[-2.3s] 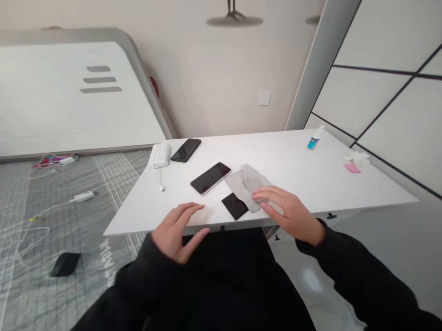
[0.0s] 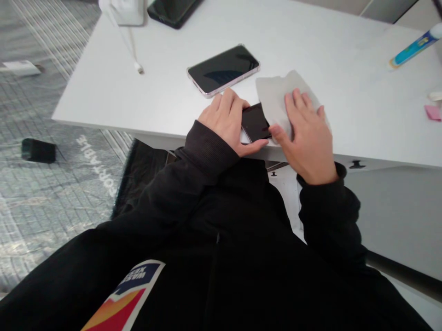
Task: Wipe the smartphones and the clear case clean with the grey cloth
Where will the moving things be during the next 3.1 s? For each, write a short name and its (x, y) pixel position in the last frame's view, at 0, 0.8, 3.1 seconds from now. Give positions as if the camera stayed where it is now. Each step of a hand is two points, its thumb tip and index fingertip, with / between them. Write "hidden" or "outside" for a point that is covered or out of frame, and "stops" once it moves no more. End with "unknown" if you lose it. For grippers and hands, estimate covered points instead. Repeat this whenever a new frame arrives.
grey cleaning cloth: (285, 99) (273, 103) (264, 101)
white-backed smartphone: (263, 120) (288, 107) (265, 111)
left hand: (265, 142)/(244, 109) (264, 141)/(241, 107) (236, 127)/(233, 108)
right hand: (263, 127)/(278, 97) (244, 149)/(255, 107) (247, 127)/(247, 101)

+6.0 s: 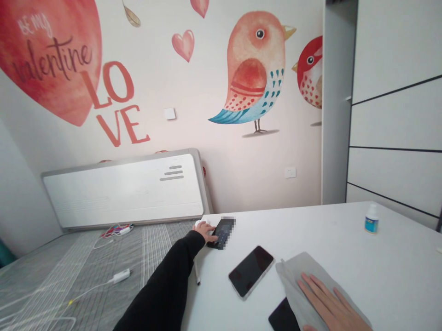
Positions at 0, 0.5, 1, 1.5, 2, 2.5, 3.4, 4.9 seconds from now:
grey cleaning cloth: (312, 292) (314, 293) (314, 292) (315, 291) (315, 291) (315, 293) (308, 298) (298, 300)
white-backed smartphone: (289, 314) (289, 314) (289, 314) (289, 314) (289, 314) (289, 314) outside outside
left hand: (215, 237)/(214, 230) (214, 237)/(213, 229) (215, 235)/(214, 227) (220, 230)/(216, 222) (222, 237)/(215, 227) (226, 231)/(220, 220) outside/(267, 292) outside/(258, 289)
right hand: (305, 327)/(303, 285) (307, 329)/(299, 284) (306, 328)/(302, 283) (304, 327)/(306, 284) (302, 324)/(301, 282) (305, 325)/(300, 282) outside/(291, 294) outside/(279, 293)

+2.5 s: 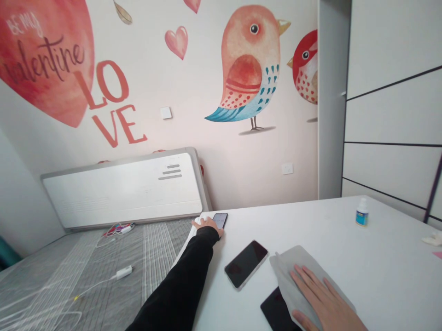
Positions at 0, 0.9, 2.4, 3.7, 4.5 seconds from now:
grey cleaning cloth: (305, 282) (298, 287) (289, 289) (306, 288) (300, 291)
white-backed smartphone: (282, 306) (281, 321) (274, 318) (282, 320) (287, 320)
left hand: (223, 227)/(217, 217) outside/(261, 283) outside/(252, 280) outside/(252, 277) outside/(273, 294)
right hand: (295, 312)/(290, 273) (285, 328)/(282, 284) (279, 328)/(271, 283) outside/(278, 287) (311, 319)/(295, 282)

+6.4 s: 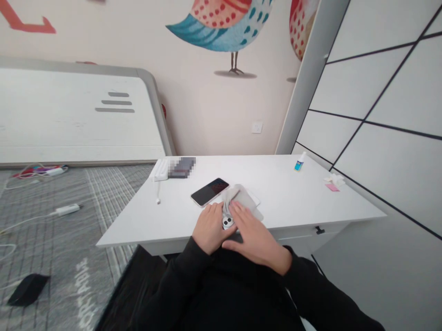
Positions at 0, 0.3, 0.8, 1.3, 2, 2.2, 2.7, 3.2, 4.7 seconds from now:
grey cleaning cloth: (238, 202) (255, 196) (241, 202) (238, 208) (240, 209) (248, 203) (249, 207) (229, 219) (233, 209)
left hand: (235, 220)/(226, 208) (235, 228)/(227, 203) (236, 227)/(224, 194) (237, 228)/(226, 197) (239, 229)/(228, 209) (242, 230)/(230, 205) (227, 225)/(232, 210) (228, 224)/(229, 219) (224, 219)/(224, 219)
right hand: (224, 237)/(231, 203) (239, 217)/(247, 193) (228, 238)/(232, 204) (234, 246)/(234, 210) (236, 249)/(236, 212) (235, 241)/(242, 206) (236, 240)/(245, 203) (226, 259)/(231, 210) (225, 240)/(229, 199)

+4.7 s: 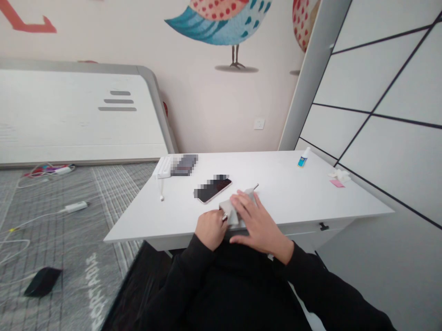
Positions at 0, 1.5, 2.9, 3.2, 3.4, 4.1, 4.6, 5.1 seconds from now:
grey cleaning cloth: (236, 206) (238, 198) (240, 174) (248, 178) (238, 181) (229, 191) (231, 194) (234, 192)
white-backed smartphone: (239, 205) (231, 209) (240, 186) (242, 192) (244, 192) (236, 189) (237, 194) (238, 193)
left hand: (228, 216)/(228, 216) (229, 213)/(229, 215) (238, 198)/(238, 190) (242, 199)/(243, 199) (243, 196)/(244, 199) (244, 198)/(245, 188) (243, 198)/(244, 193) (245, 200)/(243, 195)
right hand: (229, 236)/(232, 196) (226, 231)/(231, 194) (232, 186)/(234, 168) (231, 191)/(225, 177) (235, 195)/(234, 179) (227, 179)/(228, 176) (231, 181)/(226, 181) (232, 178)/(235, 180)

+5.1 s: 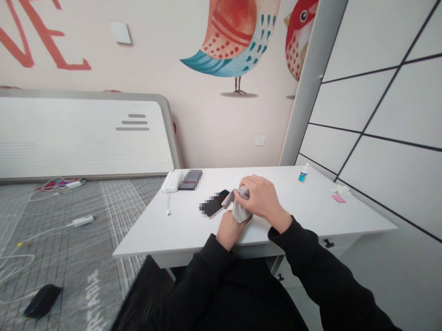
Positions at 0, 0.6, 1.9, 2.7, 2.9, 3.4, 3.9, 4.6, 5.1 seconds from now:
grey cleaning cloth: (239, 205) (240, 206) (233, 220) (261, 208) (241, 220) (244, 217) (250, 214) (239, 223) (239, 219)
white-backed smartphone: (242, 207) (243, 207) (266, 209) (253, 212) (264, 208) (256, 212) (254, 210) (265, 209) hidden
left hand: (249, 213)/(247, 209) (249, 214)/(245, 218) (255, 219)/(252, 212) (250, 218)/(250, 223) (246, 220)/(250, 217) (247, 219)/(252, 216) (248, 220)/(252, 218) (251, 221)/(248, 223) unknown
right hand: (237, 192)/(239, 193) (239, 194)/(239, 197) (235, 214)/(232, 205) (261, 195)/(256, 198) (245, 204)/(239, 204) (246, 202)/(243, 199) (254, 198)/(246, 199) (243, 209)/(237, 204) (241, 206)/(237, 202)

